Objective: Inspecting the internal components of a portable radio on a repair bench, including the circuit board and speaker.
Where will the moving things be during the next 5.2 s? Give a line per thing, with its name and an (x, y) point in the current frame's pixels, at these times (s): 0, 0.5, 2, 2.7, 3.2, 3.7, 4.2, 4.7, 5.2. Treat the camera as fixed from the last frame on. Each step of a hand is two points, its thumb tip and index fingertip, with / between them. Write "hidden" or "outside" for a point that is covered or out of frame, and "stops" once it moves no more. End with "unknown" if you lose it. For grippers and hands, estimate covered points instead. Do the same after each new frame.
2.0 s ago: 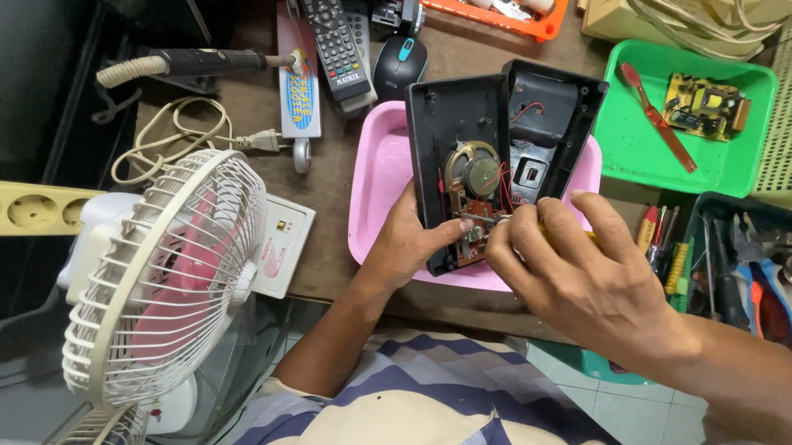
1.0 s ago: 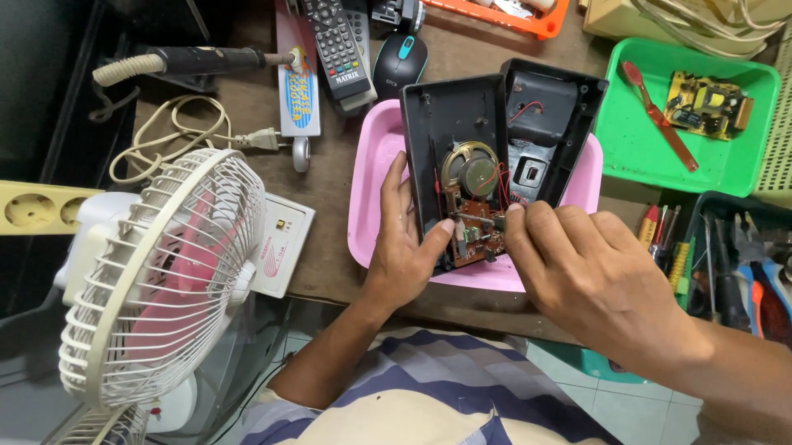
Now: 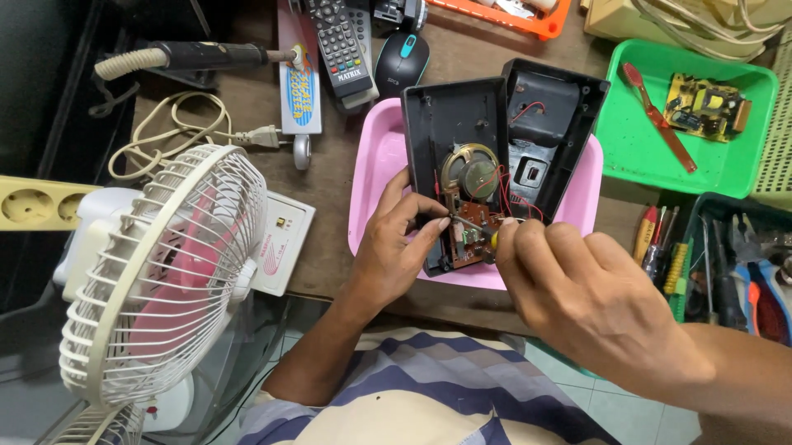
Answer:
yellow-handled screwdriver: (496, 240) (492, 234) (494, 236) (472, 231) (576, 211) (544, 197) (544, 197) (545, 196) (559, 187)
left hand: (442, 221)/(446, 217) (447, 223)/(449, 218) (449, 226)/(452, 217) (449, 226)/(451, 216) (441, 217)/(439, 215) (413, 201)/(414, 195) (380, 199)/(381, 198) (423, 210)/(404, 173) (483, 238)/(459, 179)
right hand: (523, 238)/(520, 226) (521, 236)/(520, 223) (491, 262)/(501, 222) (463, 249)/(470, 215) (545, 211)/(548, 197) (517, 206)/(514, 188) (514, 204)/(518, 190) (520, 203)/(517, 187) (534, 195)/(529, 177)

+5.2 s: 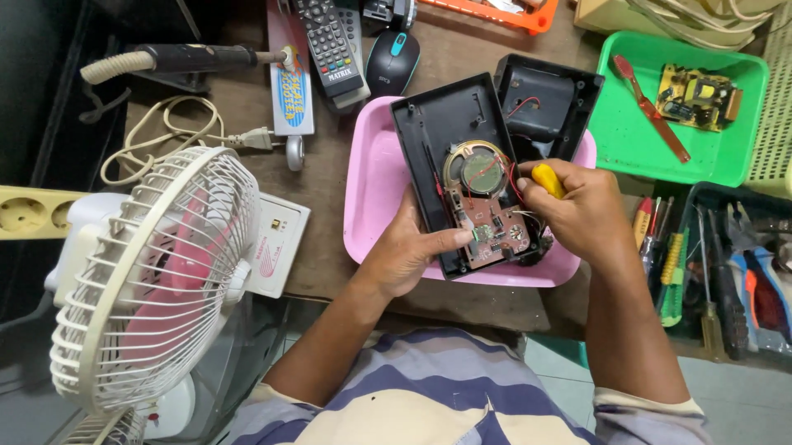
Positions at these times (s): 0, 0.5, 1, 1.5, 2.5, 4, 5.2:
yellow-handled screwdriver: (548, 182) (624, 224) (603, 261) (597, 254) (587, 261) (583, 244) (578, 231)
left hand: (473, 235)/(448, 177) (483, 230)/(467, 185) (491, 227)/(465, 208) (490, 227)/(465, 206) (491, 230)/(471, 202) (489, 221)/(481, 202) (485, 220)/(477, 204)
right hand: (524, 191)/(518, 173) (634, 225)/(625, 202) (620, 263)/(611, 251) (611, 258)/(604, 242) (568, 269)/(592, 251) (599, 261)/(636, 240) (585, 258)/(632, 231)

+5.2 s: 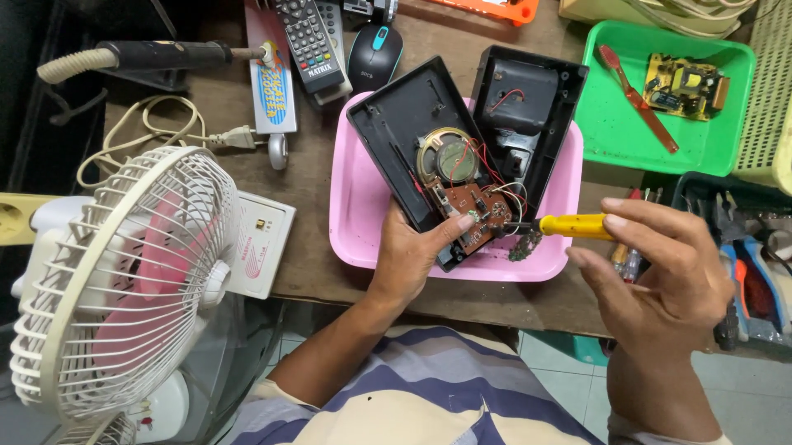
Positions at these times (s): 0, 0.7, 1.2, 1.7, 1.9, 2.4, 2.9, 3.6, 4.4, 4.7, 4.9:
black radio half with speaker and circuit board: (433, 162) (431, 159) (433, 160) (432, 161) (431, 159) (432, 160) (434, 162) (435, 161) (411, 142) (409, 141) (419, 145)
yellow-handled screwdriver: (563, 225) (559, 219) (558, 225) (558, 221) (568, 224) (549, 232) (543, 234) (536, 235) (537, 242) stops
left hand: (471, 216)/(463, 200) (470, 215)/(459, 190) (469, 215)/(459, 194) (466, 215)/(455, 191) (466, 214)/(451, 188) (476, 214)/(444, 193) (479, 214)/(448, 194) (475, 216)/(443, 195) (453, 192)/(420, 169) (453, 190)/(419, 168) (466, 200)/(433, 178)
right hand: (570, 253)/(617, 224) (561, 238)/(607, 214) (564, 230)/(612, 223) (587, 230)/(602, 215) (605, 236)/(636, 216) (523, 227)/(519, 216) (508, 231)/(508, 225) (513, 232)/(505, 224) (475, 262)/(469, 255) (510, 240)/(500, 227) (506, 236)/(505, 213)

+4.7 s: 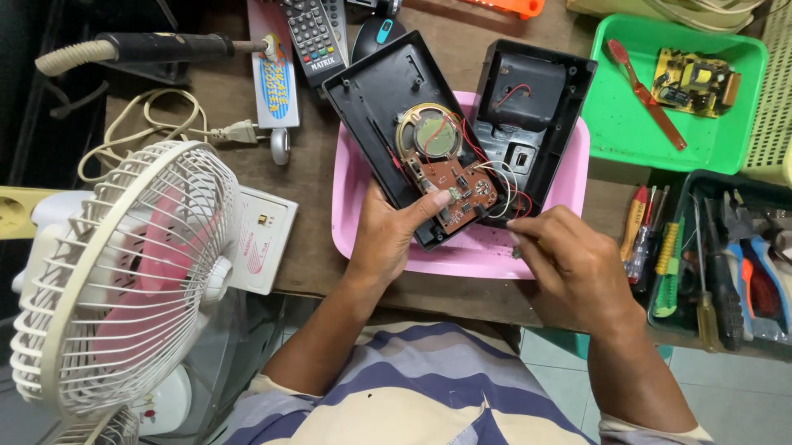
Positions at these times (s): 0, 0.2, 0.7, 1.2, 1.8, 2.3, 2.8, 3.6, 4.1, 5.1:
black radio half with speaker and circuit board: (415, 137) (425, 141) (437, 150) (436, 154) (439, 154) (437, 152) (437, 157) (439, 152) (437, 151) (440, 159)
yellow-handled screwdriver: (543, 243) (544, 245) hidden hidden hidden hidden hidden hidden (616, 212) (531, 250)
small gray plastic switch piece: hidden hidden hidden hidden hidden hidden hidden hidden (461, 215) (441, 208)
left hand: (458, 188)/(424, 165) (471, 197)/(439, 175) (491, 199)/(457, 177) (429, 177)/(447, 176) (442, 178)/(450, 177) (444, 182)/(447, 177) (450, 215)/(447, 185) (451, 210)/(450, 188) (436, 209)/(434, 181) (423, 199)/(419, 180)
right hand: (516, 238)/(505, 225) (511, 234)/(510, 211) (466, 237)/(492, 181) (459, 228)/(476, 172) (466, 226)/(484, 178) (461, 224)/(477, 177) (465, 221)/(486, 175) (463, 223)/(488, 174) (583, 184)/(585, 167) (499, 225)/(496, 220)

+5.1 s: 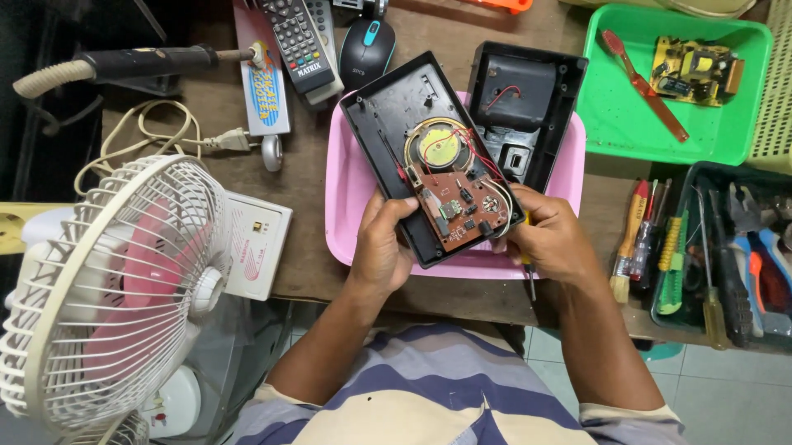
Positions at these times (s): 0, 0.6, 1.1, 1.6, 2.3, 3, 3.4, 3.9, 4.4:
black radio half with speaker and circuit board: (431, 158) (431, 153) (435, 150) (441, 150) stops
yellow-handled screwdriver: (526, 247) (524, 234) (532, 227) (537, 226) (542, 224) (527, 231) stops
left hand: (413, 200)/(410, 181) (425, 200)/(416, 174) (424, 198)/(418, 172) (428, 199)/(424, 173) (432, 196)/(431, 177) (428, 189)/(426, 182) (431, 187)/(429, 180) (427, 188)/(425, 181) (426, 191)/(422, 183)
right hand: (493, 223)/(490, 218) (488, 223)/(490, 221) (497, 225)/(497, 220) (502, 231)/(501, 221) (514, 227)/(515, 213) (516, 221)/(503, 210) (518, 220)/(503, 210) (515, 218)/(500, 210) (509, 217)/(498, 212)

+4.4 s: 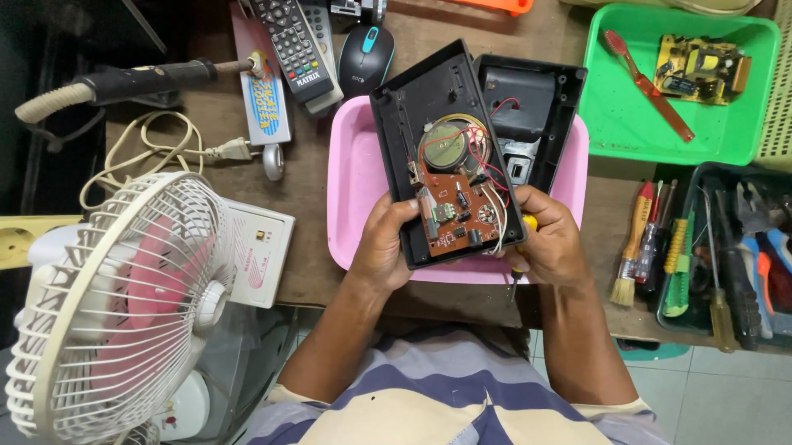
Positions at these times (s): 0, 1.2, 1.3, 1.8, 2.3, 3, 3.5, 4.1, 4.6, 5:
yellow-handled screwdriver: (525, 240) (520, 245) (519, 249) (527, 238) (533, 232) (525, 266) stops
small gray plastic switch piece: (427, 205) hidden hidden hidden hidden (400, 205) (402, 199) (417, 206) (424, 203) (427, 208)
left hand: (427, 198)/(423, 190) (443, 212)/(408, 141) (443, 209)/(415, 144) (420, 188)/(404, 141) (404, 188)/(403, 151) (392, 220)/(388, 159) (400, 210)/(392, 176) (417, 217)/(407, 185) (422, 214)/(410, 178) (421, 215)/(405, 173)
right hand: (511, 221)/(501, 216) (483, 244)/(476, 225) (480, 246)/(476, 229) (494, 236)/(487, 216) (516, 224)/(504, 209) (498, 207)/(481, 198) (499, 202)/(481, 195) (499, 199)/(480, 190) (498, 205)/(481, 198) (500, 205)/(481, 196)

